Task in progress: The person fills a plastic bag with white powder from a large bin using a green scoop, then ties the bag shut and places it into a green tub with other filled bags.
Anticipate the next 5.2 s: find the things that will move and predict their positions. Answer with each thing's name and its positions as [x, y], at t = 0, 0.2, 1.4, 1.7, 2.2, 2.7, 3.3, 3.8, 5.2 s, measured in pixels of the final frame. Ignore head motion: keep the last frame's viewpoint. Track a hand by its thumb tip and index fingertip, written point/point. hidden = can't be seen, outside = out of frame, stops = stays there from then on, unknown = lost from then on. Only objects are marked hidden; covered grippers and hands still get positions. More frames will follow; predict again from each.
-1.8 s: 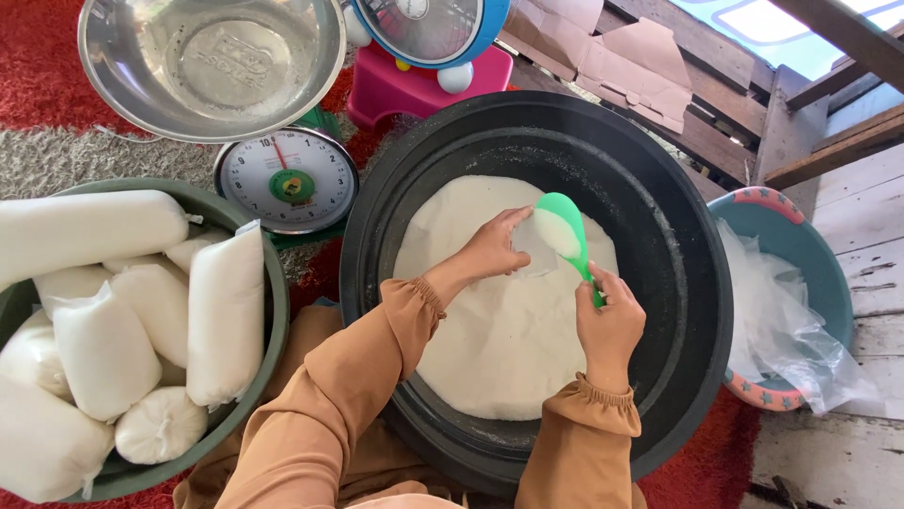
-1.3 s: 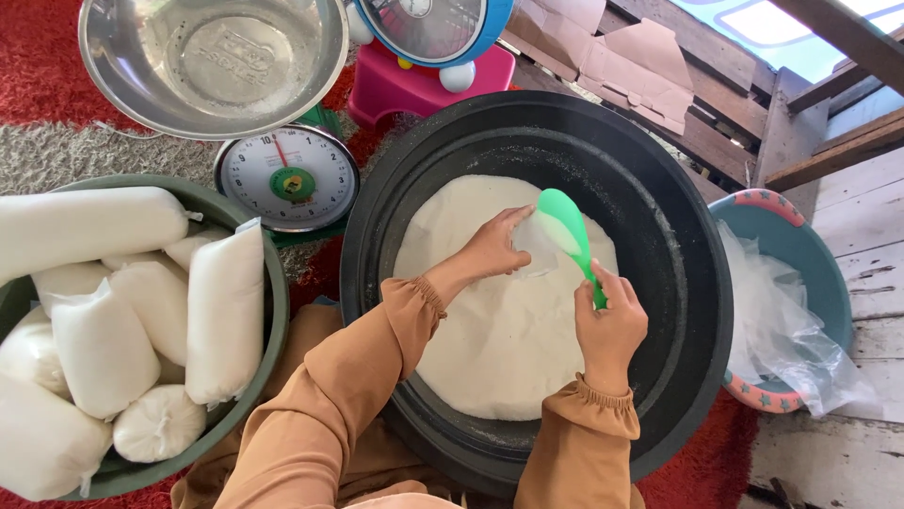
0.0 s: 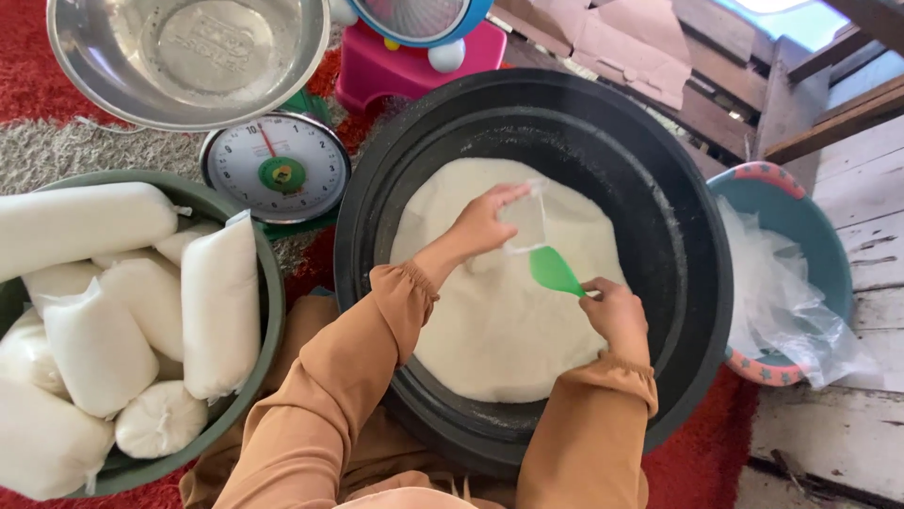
green plastic scoop: [557, 273] [496, 294] [576, 212] [564, 211] [563, 212] [561, 212] [553, 209] [585, 196] [559, 285]
clear plastic bag: [521, 221] [525, 221] [528, 218] [529, 220] [530, 219] [532, 220] [529, 217] [537, 224] [518, 201]
left hand: [510, 237]/[536, 189] [509, 233]/[533, 182] [511, 235]/[530, 181] [515, 241]/[530, 180] [516, 243]/[527, 178] [517, 244]/[528, 178] [517, 245]/[525, 174] [516, 251]/[538, 186] [506, 220]/[519, 164]
right hand: [584, 305]/[583, 291] [527, 308]/[522, 302] [601, 271]/[599, 250] [582, 268]/[586, 245] [584, 267]/[586, 244] [584, 264]/[582, 241] [564, 266]/[570, 243] [567, 237]/[587, 230] [593, 311]/[597, 322]

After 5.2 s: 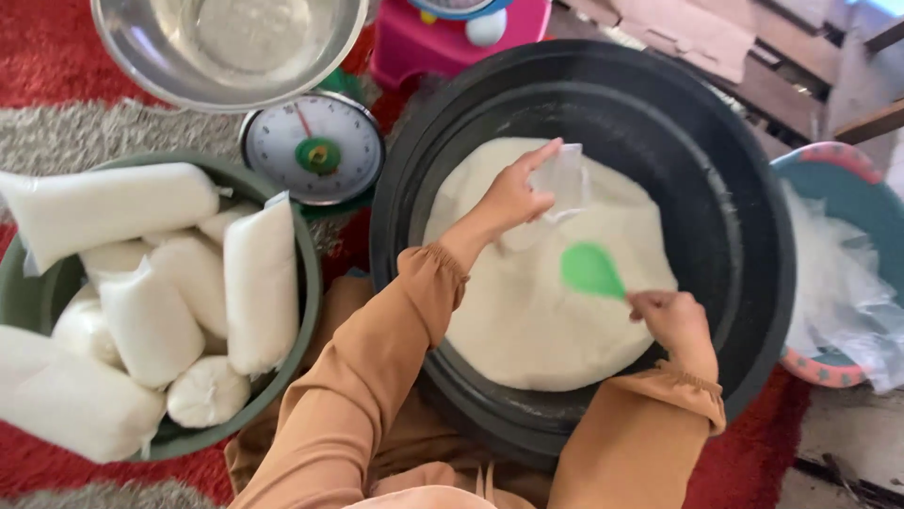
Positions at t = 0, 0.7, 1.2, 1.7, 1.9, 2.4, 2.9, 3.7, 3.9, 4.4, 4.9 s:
green plastic scoop: [595, 273] [493, 303] [621, 235] [612, 193] [610, 194] [607, 188] [603, 186] [610, 172] [657, 170] [657, 163] [505, 255]
clear plastic bag: [558, 185] [567, 193] [568, 197] [568, 199] [568, 201] [567, 198] [565, 197] [565, 201] [578, 204] [581, 216] [560, 194]
left hand: [544, 205]/[560, 146] [546, 208]/[576, 156] [548, 217]/[580, 154] [552, 219]/[572, 155] [550, 218]/[570, 157] [553, 216]/[569, 154] [551, 216]/[567, 154] [547, 216]/[577, 165] [550, 220]/[582, 172] [551, 226]/[585, 182] [541, 203]/[564, 151]
right hand: [629, 301]/[633, 313] [515, 308]/[510, 307] [672, 283]/[661, 262] [634, 249]/[637, 224] [629, 250]/[634, 223] [624, 244]/[627, 221] [618, 241]/[623, 218] [576, 218]/[596, 214] [611, 223]/[619, 222] [619, 213]/[632, 208] [530, 276]/[533, 263]

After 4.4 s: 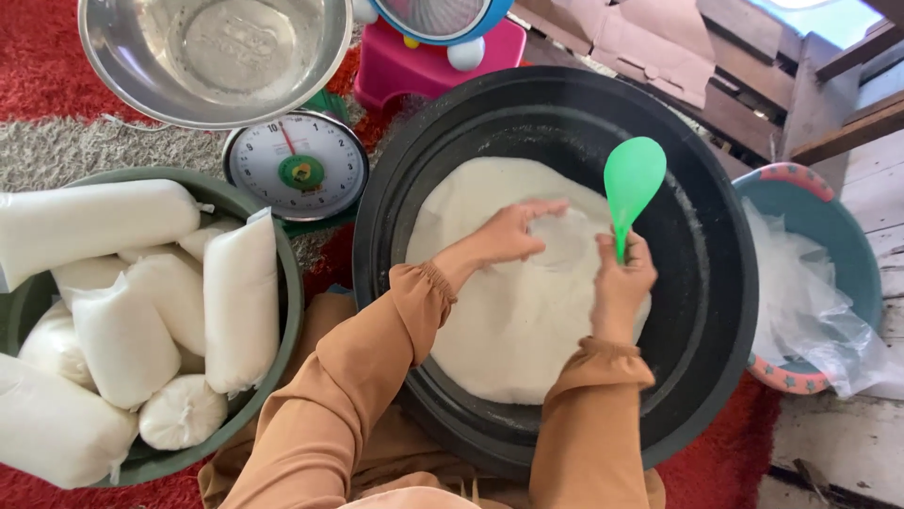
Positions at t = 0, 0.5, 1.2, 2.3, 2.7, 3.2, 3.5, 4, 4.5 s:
green plastic scoop: [631, 187] [491, 276] [480, 306] [576, 217] [572, 219] [570, 218] [568, 218] stops
clear plastic bag: [562, 238] [541, 216] [539, 215] [537, 220] stops
left hand: [534, 247]/[564, 205] [523, 225]/[544, 176] [521, 234]/[546, 174] [527, 241]/[544, 176] stops
right hand: [598, 234]/[610, 229] [516, 296]/[519, 284] [521, 314]/[507, 307] [602, 272]/[601, 249] [594, 273]/[593, 250] [591, 271]/[591, 248] [588, 270]/[590, 248] [579, 269]/[584, 245] [564, 266]/[574, 244]

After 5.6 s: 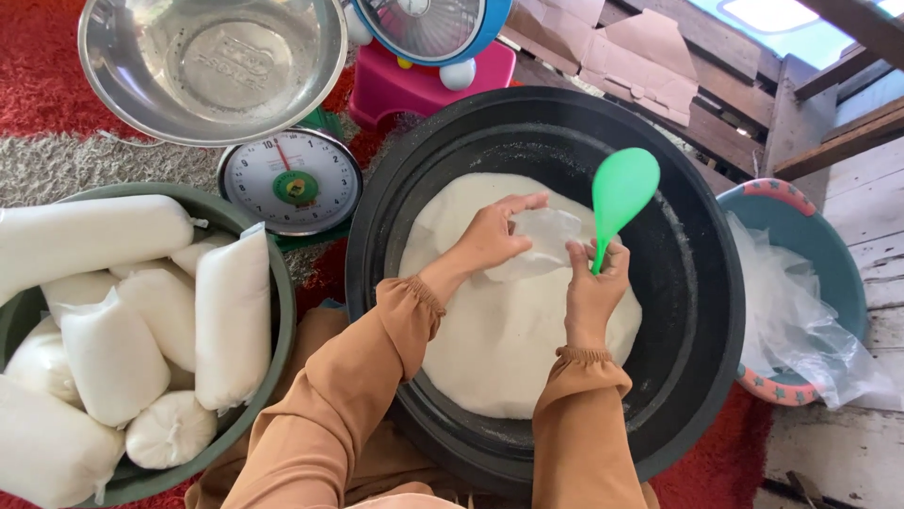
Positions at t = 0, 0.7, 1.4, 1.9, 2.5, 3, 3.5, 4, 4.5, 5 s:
green plastic scoop: [620, 198] [553, 292] [449, 323] [529, 300] [583, 261] [578, 259] [573, 258] [580, 255] [618, 233] [659, 193]
clear plastic bag: [544, 238] [537, 230] [538, 233] [541, 229] [546, 247] [554, 248] [553, 248] [551, 246] [556, 241] [565, 241]
left hand: [523, 247]/[548, 200] [517, 248]/[536, 200] [515, 247]/[549, 194] [518, 243]/[547, 187] [540, 268]/[568, 211] [543, 271]/[576, 216] [542, 270]/[578, 216] [539, 267]/[575, 213] [541, 263]/[572, 207] [536, 258]/[564, 202]
right hand: [571, 241]/[597, 242] [598, 325]/[598, 339] [477, 336]/[474, 331] [581, 327]/[570, 315] [629, 316]/[628, 301] [610, 295]/[618, 287] [604, 293]/[611, 287] [613, 303]/[617, 291] [642, 301]/[651, 277] [601, 243]/[610, 248]

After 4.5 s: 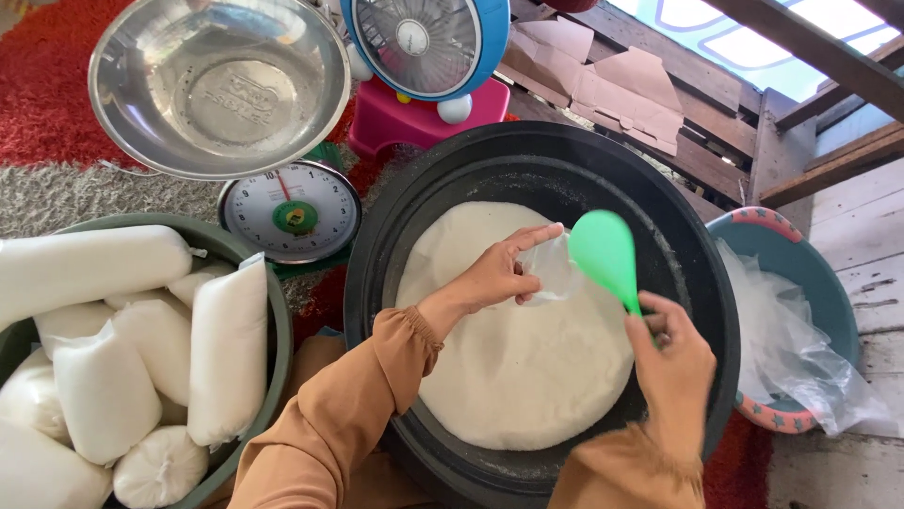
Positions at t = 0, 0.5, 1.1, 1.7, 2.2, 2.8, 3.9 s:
green plastic scoop: [607, 259] [645, 221] [620, 326] [553, 370] [622, 295] [584, 272] [590, 271]
right hand: [633, 325]/[641, 301] [591, 268]/[600, 273] [651, 343]/[654, 346] [603, 376]/[599, 384] [690, 341]/[679, 323] [646, 304]/[644, 288] [640, 309]/[644, 291]

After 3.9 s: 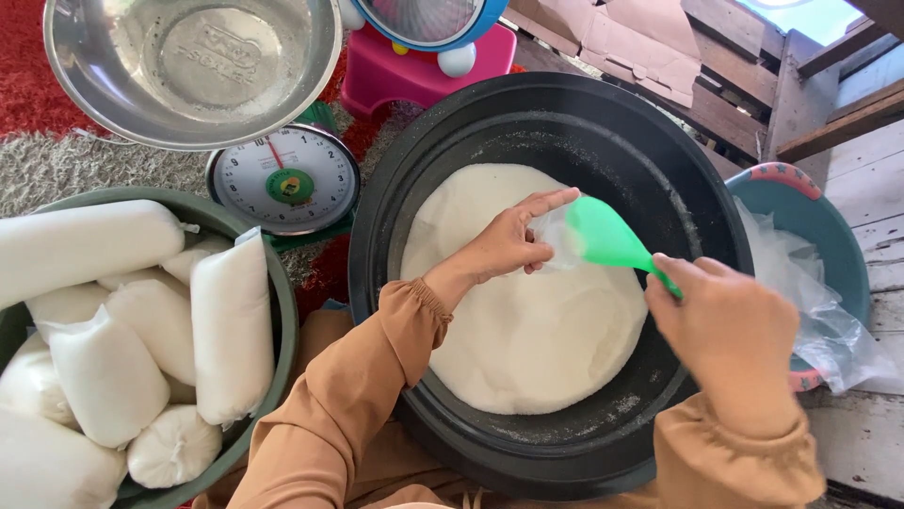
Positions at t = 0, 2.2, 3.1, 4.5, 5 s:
green plastic scoop: [607, 238] [700, 360] [541, 305] [599, 252] [590, 244]
left hand: [543, 258]/[578, 198] [537, 263]/[569, 202] [526, 251]/[552, 191] [533, 262]/[566, 204] [532, 262]/[565, 203]
right hand: [661, 279]/[666, 260] [656, 479]/[654, 494] [574, 327]/[566, 317] [661, 293]/[658, 276] [647, 284]/[645, 273]

